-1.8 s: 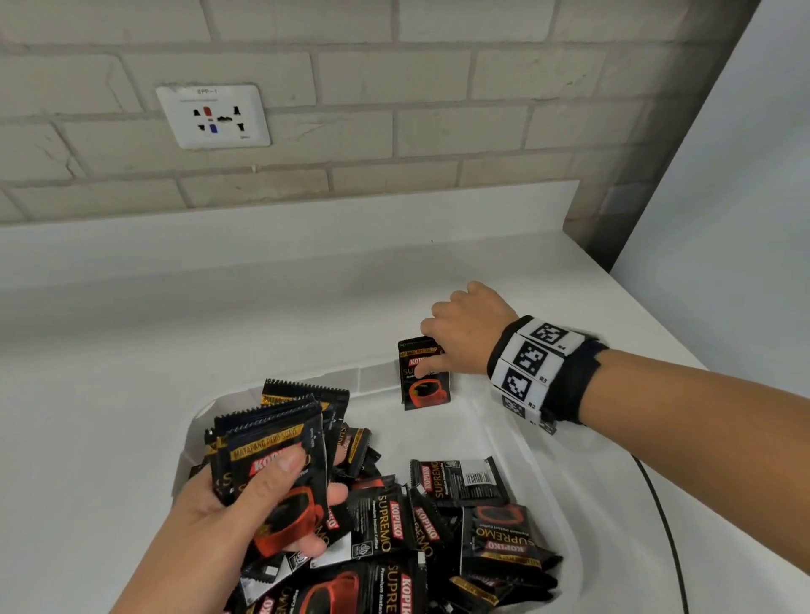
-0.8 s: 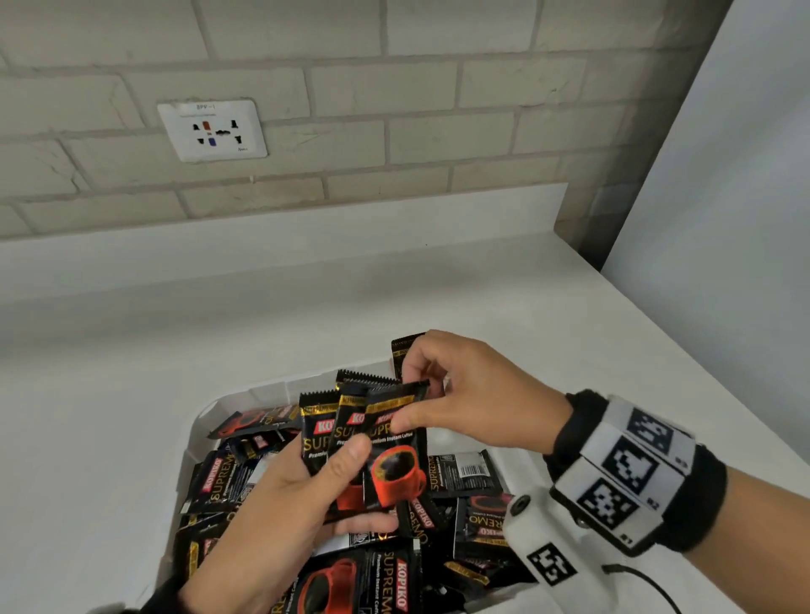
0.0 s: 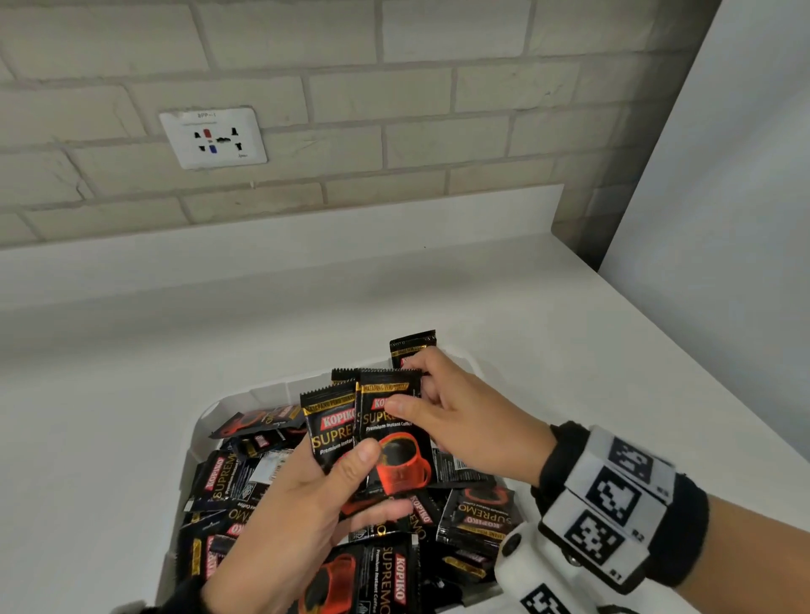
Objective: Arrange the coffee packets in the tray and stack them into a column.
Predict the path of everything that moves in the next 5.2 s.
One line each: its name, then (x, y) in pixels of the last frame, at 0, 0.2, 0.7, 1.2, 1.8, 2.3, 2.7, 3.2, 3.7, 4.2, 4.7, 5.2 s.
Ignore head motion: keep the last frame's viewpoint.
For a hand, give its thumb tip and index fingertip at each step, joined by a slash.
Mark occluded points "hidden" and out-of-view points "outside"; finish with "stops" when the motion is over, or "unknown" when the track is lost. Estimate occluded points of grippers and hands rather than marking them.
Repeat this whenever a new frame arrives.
black coffee packet: (395, 433) (389, 433) (399, 444) (443, 348) (416, 375) (419, 378) (424, 384) (424, 384) hidden hidden hidden hidden
small stack of black coffee packets: (337, 437) (331, 435) (336, 441) (295, 450) (289, 449) (300, 443) (309, 428) (379, 378) (406, 379) (445, 373) (430, 382) (449, 373)
left hand: (390, 509)/(397, 411) (398, 512)/(387, 412) (392, 474)/(391, 424) (331, 547)/(349, 438) (323, 532)/(340, 437) (334, 513)/(347, 435) (357, 416)/(342, 413) (410, 408)/(385, 370) (396, 393)/(399, 388) (346, 393)/(338, 356) (181, 527)/(187, 477) (217, 498)/(217, 455)
right hand: (377, 392)/(382, 367) (374, 397)/(382, 362) (391, 414)/(379, 393) (443, 333)/(444, 319) (407, 360)/(409, 342) (414, 357)/(410, 335) (405, 326)/(403, 303) (381, 374)/(370, 339) (391, 371)/(374, 331) (436, 365)/(437, 341) (420, 375)/(425, 360) (438, 363)/(441, 335)

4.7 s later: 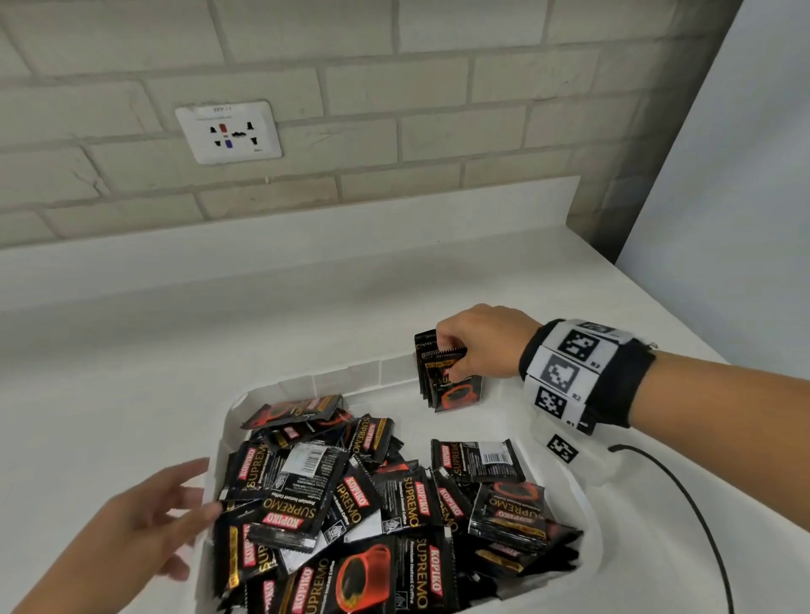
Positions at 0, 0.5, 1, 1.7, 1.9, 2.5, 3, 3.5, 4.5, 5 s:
small stack of black coffee packets: (453, 377) (471, 368) (479, 374) (481, 376) (481, 376) (481, 376) hidden hidden hidden hidden
bunch of black coffee packets: hidden hidden hidden (344, 403) (350, 404) (295, 305) (443, 335) (473, 393) (417, 431) (343, 429)
black coffee packet: hidden hidden hidden hidden hidden hidden hidden (475, 401) (468, 446) (484, 379)
black coffee packet: hidden hidden hidden hidden hidden hidden hidden hidden (412, 432) (337, 442)
left hand: (210, 521)/(214, 472) (244, 492)/(242, 450) (264, 447)/(255, 413) (370, 419)/(355, 385) (346, 404)/(353, 378) (306, 307)/(331, 300) (478, 361)/(498, 299) (469, 393)/(446, 337) (451, 426)/(441, 398) (357, 438)/(347, 407)
right hand: (442, 370)/(448, 355) (460, 358)/(463, 330) (476, 346)/(477, 312) (627, 493)/(542, 386) (630, 501)/(543, 395) (620, 477)/(540, 376) (415, 400)/(420, 294) (463, 390)/(441, 356) (469, 408)/(455, 379) (491, 350)/(490, 345)

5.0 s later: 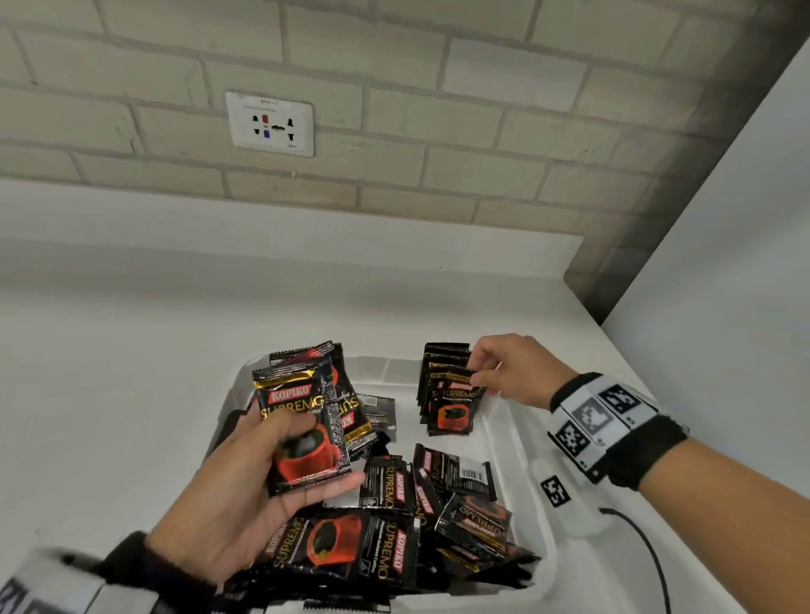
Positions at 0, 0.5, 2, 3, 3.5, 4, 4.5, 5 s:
bunch of black coffee packets: (310, 414) (318, 418) (360, 403) (306, 388) (309, 388) (315, 388) (315, 388) (333, 390)
black coffee packet: (453, 403) (453, 407) (460, 439) hidden hidden hidden hidden hidden
black coffee packet: (301, 425) (316, 427) (456, 376) (458, 419) (451, 400) (447, 402) (445, 402) (447, 413)
black coffee packet: hidden hidden (401, 412) (355, 401) (357, 403) (360, 404) (361, 406) (380, 410)
left hand: (321, 425)/(319, 395) (353, 469)/(339, 398) (391, 409)/(398, 399) (365, 409)/(350, 387) (351, 400)/(343, 387) (346, 444)/(355, 397) (350, 448)/(357, 400) (366, 406)/(371, 394)
right hand: (466, 376)/(466, 371) (458, 379)/(462, 374) (460, 345)/(467, 332) (465, 395)/(440, 408) (463, 398)/(453, 399) (512, 439)/(488, 434) (460, 425)/(445, 414) (460, 421)/(442, 409)

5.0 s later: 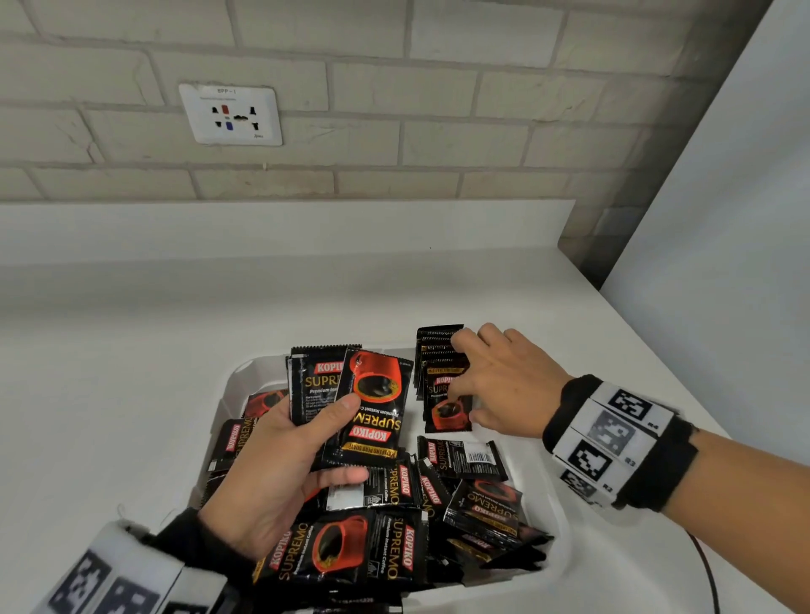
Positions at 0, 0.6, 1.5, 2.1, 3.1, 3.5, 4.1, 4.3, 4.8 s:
bunch of black coffee packets: (321, 392) (331, 384) (305, 397) (305, 400) (370, 400) (365, 365) (356, 427) (357, 389) (308, 374)
black coffee packet: (373, 408) (383, 395) (479, 388) (445, 390) (452, 418) (452, 418) (452, 418) (452, 418) hidden
black coffee packet: hidden hidden hidden hidden hidden (406, 352) (421, 409) (439, 384) (454, 409)
left hand: (357, 405)/(363, 391) (368, 392)/(372, 377) (315, 390)/(338, 372) (318, 390)/(340, 376) (382, 415)/(379, 396) (385, 385)/(353, 387) (419, 438)/(394, 406) (360, 405)/(362, 397) (310, 365)/(330, 371)
right hand: (461, 406)/(442, 395) (427, 391)/(425, 392) (459, 379)/(444, 363) (451, 373)/(437, 374) (385, 365)/(366, 317) (415, 354)/(402, 354) (429, 399)/(406, 374) (457, 389)/(435, 345) (452, 387)/(439, 373)

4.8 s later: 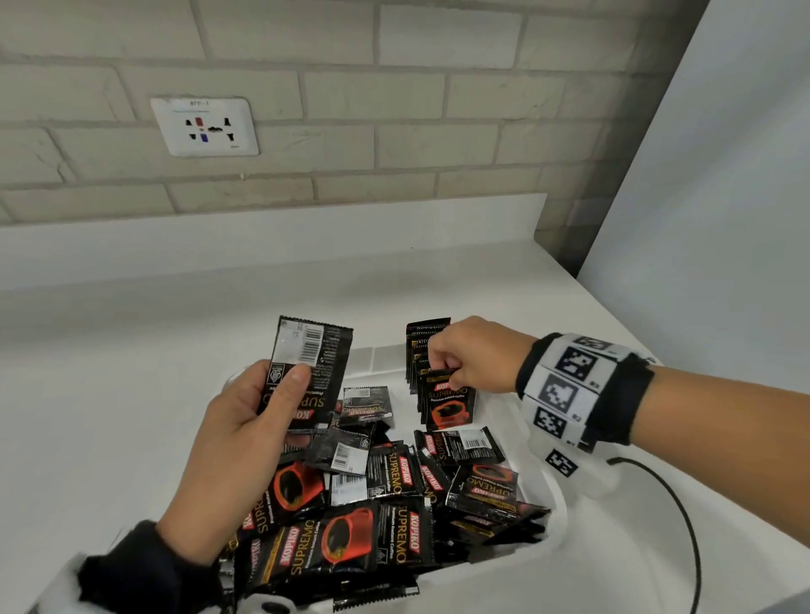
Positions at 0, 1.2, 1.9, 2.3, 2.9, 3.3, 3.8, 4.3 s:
bunch of black coffee packets: (305, 372) (375, 397) (450, 391) (440, 397) (443, 386) stops
left hand: (308, 363)/(327, 368) (371, 410)/(388, 391) (360, 417)/(388, 392) (432, 423)/(443, 405) (452, 422)/(454, 407) (448, 424)/(450, 410) (454, 420)/(460, 392) (450, 413)/(469, 393)
right hand: (444, 378)/(431, 366) (403, 346)/(398, 342) (462, 370)/(461, 358) (450, 378)/(452, 368) (455, 371)/(456, 353) (452, 347)/(462, 320) (454, 325)/(458, 321) (455, 318)/(467, 314)

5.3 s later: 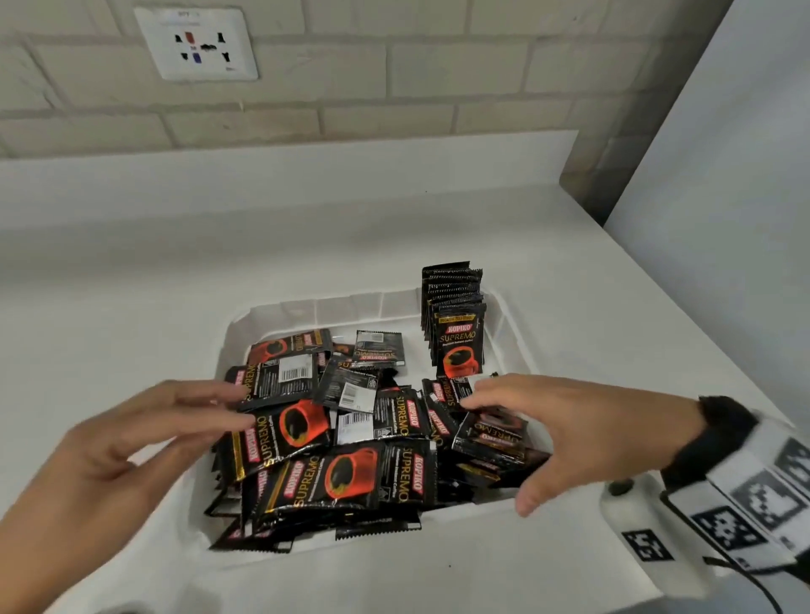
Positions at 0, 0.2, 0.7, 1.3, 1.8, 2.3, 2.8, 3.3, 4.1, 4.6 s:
handful of black coffee packets: (491, 441) (491, 441) (481, 447) (477, 448) (483, 456) (515, 456) (513, 278) (372, 291) (314, 363) (318, 358)
black coffee packet: hidden hidden hidden hidden hidden hidden hidden hidden (372, 354) (564, 318)
left hand: (205, 433)/(244, 419) (283, 565)/(309, 455) (316, 556)/(316, 421) (309, 548)/(313, 425) (307, 551)/(317, 433) (298, 555)/(314, 436) (237, 467)/(267, 349) (381, 337)/(361, 258) (354, 382)/(350, 334) (355, 360)/(353, 343)
right hand: (503, 503)/(445, 392) (501, 521)/(435, 383) (496, 527)/(426, 410) (490, 474)/(450, 441) (508, 436)/(434, 420) (561, 415)/(468, 416) (524, 279)/(507, 261) (368, 316)/(331, 233) (367, 373)/(380, 319) (549, 344)/(518, 295)

